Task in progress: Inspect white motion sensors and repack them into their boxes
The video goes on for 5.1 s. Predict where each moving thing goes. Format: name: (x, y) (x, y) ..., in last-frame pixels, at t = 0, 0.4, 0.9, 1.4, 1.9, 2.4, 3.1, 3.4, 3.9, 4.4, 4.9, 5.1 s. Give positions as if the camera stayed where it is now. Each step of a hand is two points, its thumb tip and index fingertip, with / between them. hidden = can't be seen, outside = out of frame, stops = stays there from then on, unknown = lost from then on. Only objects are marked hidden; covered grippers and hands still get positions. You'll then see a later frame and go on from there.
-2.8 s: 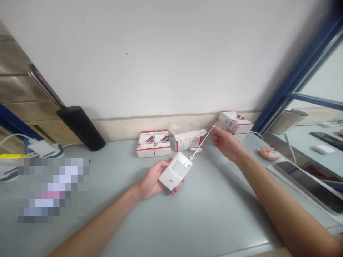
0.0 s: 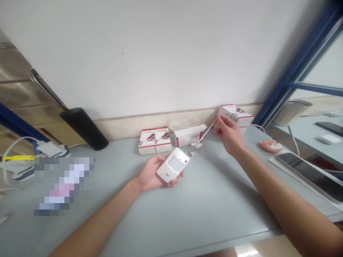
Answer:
white motion sensor: (173, 166) (173, 164) (169, 161) (168, 160) (169, 161) (168, 162) (166, 158) (165, 159) (172, 161) (167, 160) (168, 162) (168, 162)
clear plastic bag: (183, 121) (183, 121) (183, 121) (183, 121) (183, 121) (183, 121) (166, 152) (171, 146) (186, 136) (189, 132) (189, 134) (188, 135)
left hand: (168, 158)/(181, 163) (166, 161)/(178, 161) (165, 153)/(177, 160) (163, 156)/(176, 158) (163, 155)/(176, 157) (163, 156)/(176, 158) (159, 150)/(171, 151) (161, 153)/(172, 152) (167, 158)/(177, 155) (162, 155)/(175, 157) (162, 156)/(176, 160) (162, 156)/(176, 160)
right hand: (217, 117)/(216, 117) (210, 122)/(209, 123) (192, 140)/(188, 134) (188, 148)/(183, 141) (201, 134)/(196, 130) (201, 117)/(200, 118) (181, 159)/(170, 141) (179, 149)/(176, 142) (193, 134)/(189, 135) (192, 138)/(191, 133) (192, 137)/(194, 132) (192, 138)/(194, 131)

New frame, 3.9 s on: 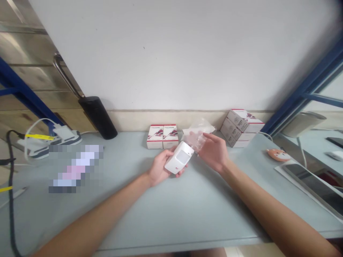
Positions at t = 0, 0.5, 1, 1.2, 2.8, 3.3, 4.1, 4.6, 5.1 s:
clear plastic bag: (196, 135) (199, 131) (199, 133) (199, 134) (201, 128) (197, 131) (192, 134) (180, 135) (175, 141)
left hand: (175, 154)/(184, 153) (170, 150)/(183, 154) (171, 152)/(183, 157) (171, 151)/(183, 157) (174, 154)/(185, 157) (173, 153)/(185, 158) (172, 152)/(184, 157) (168, 147)/(172, 142) (180, 157)/(172, 140)
right hand: (203, 134)/(199, 134) (201, 138)/(200, 133) (201, 137)/(203, 132) (201, 138)/(203, 132) (193, 136)/(193, 133) unknown

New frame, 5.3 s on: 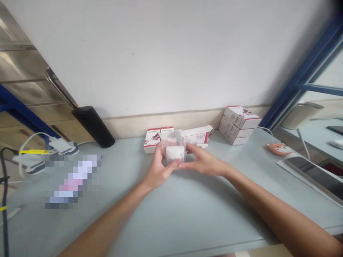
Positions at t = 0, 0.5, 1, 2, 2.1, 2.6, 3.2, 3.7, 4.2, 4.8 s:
white motion sensor: (175, 153) (178, 157) (183, 160) (183, 159) (182, 157) (180, 160) (177, 157) (168, 148) (161, 147) (162, 149)
clear plastic bag: (173, 144) (181, 153) (184, 156) (184, 157) (183, 156) (181, 158) (178, 159) (170, 149) (163, 147) (165, 151)
left hand: (180, 159)/(171, 143) (186, 171)/(182, 150) (190, 177)/(188, 157) (187, 175)/(187, 164) (186, 174)/(185, 151) (177, 176)/(182, 151) (182, 159)/(180, 155) (158, 137)/(163, 135) (153, 139)/(156, 137) (154, 140)/(158, 139)
right hand: (178, 167)/(176, 152) (177, 160)/(177, 141) (178, 159)/(177, 146) (175, 168)/(172, 152) (175, 167)/(172, 152) (174, 178)/(168, 160) (173, 177)/(168, 164) (176, 157)/(174, 153) (182, 160)/(175, 144) (178, 163)/(172, 161)

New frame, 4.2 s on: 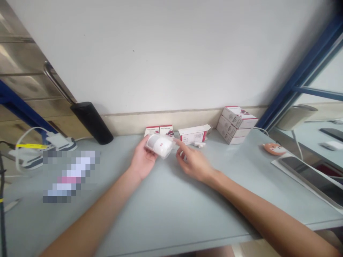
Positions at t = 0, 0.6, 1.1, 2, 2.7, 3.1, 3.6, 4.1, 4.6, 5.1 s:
white motion sensor: (160, 145) (161, 147) (162, 147) (163, 146) (171, 142) (175, 145) (174, 149) (173, 152) (176, 144) (167, 148)
clear plastic bag: (162, 146) (163, 149) (164, 147) (166, 146) (171, 142) (175, 145) (174, 149) (173, 152) (176, 144) (167, 148)
left hand: (152, 137)/(155, 135) (153, 138)/(157, 137) (154, 138)/(159, 136) (152, 135)/(159, 133) (172, 148)/(164, 133) (173, 156)/(172, 141) (175, 149)/(171, 142) (165, 143)/(177, 142) (167, 141)/(174, 148) (162, 139)/(167, 152)
right hand: (180, 158)/(173, 143) (176, 161)/(170, 159) (178, 157)/(172, 150) (175, 160)/(178, 153) (186, 141)/(192, 133) (189, 138)/(188, 135) (187, 137)/(190, 143) (187, 145)/(188, 147) (189, 136)/(192, 142) (179, 151)/(181, 146)

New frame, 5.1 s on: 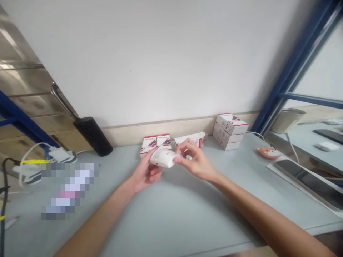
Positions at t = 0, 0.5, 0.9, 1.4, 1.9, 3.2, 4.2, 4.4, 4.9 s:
white motion sensor: (163, 158) (177, 140) (219, 120) (186, 138) (181, 139) hidden (165, 155) stops
clear plastic bag: (163, 158) (177, 138) (219, 119) (187, 135) (181, 137) hidden (165, 155) stops
open red and white sensor box: (189, 141) (189, 141) (190, 137) (176, 169) (179, 168) (177, 165) (166, 157) stops
small white bracket joint: hidden hidden (193, 160) hidden hidden hidden (191, 160) (194, 147) hidden
left hand: (158, 149)/(163, 161) (163, 140)/(166, 146) (196, 134)/(193, 129) (173, 160)/(173, 150) (171, 163)/(171, 152) (169, 167)/(166, 151) (168, 162)/(159, 163) (169, 162)/(162, 162) (170, 163)/(167, 162)
right hand: (173, 160)/(176, 155) (175, 159)/(173, 136) (214, 123)/(228, 111) (186, 151)/(190, 136) (186, 146)/(189, 140) (181, 153)/(182, 159) (192, 162)/(189, 163) (189, 147)/(183, 144) (183, 156)/(171, 149)

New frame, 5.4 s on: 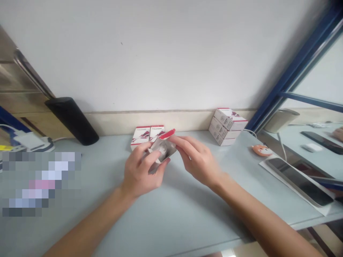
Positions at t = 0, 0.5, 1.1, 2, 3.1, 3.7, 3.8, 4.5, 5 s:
open red and white sensor box: (162, 151) (162, 154) (161, 159) (166, 156) (165, 161) (164, 162) stops
white mounting bracket base: hidden hidden hidden (191, 140) (167, 158) (165, 160) stops
left hand: (163, 158)/(161, 155) (165, 161)/(162, 158) (167, 162)/(162, 159) (166, 160)/(155, 152) (172, 168)/(165, 160) (173, 169)/(162, 162) (172, 170)/(161, 162) (172, 169)/(159, 161) (171, 169)/(158, 162)
right hand: (184, 150)/(166, 140) (186, 151)/(166, 142) (183, 157)/(161, 147) (191, 141)/(189, 138) (176, 163)/(173, 159) (173, 162)/(167, 154) (172, 162)/(166, 154) (173, 158)/(168, 153) (172, 156)/(169, 155)

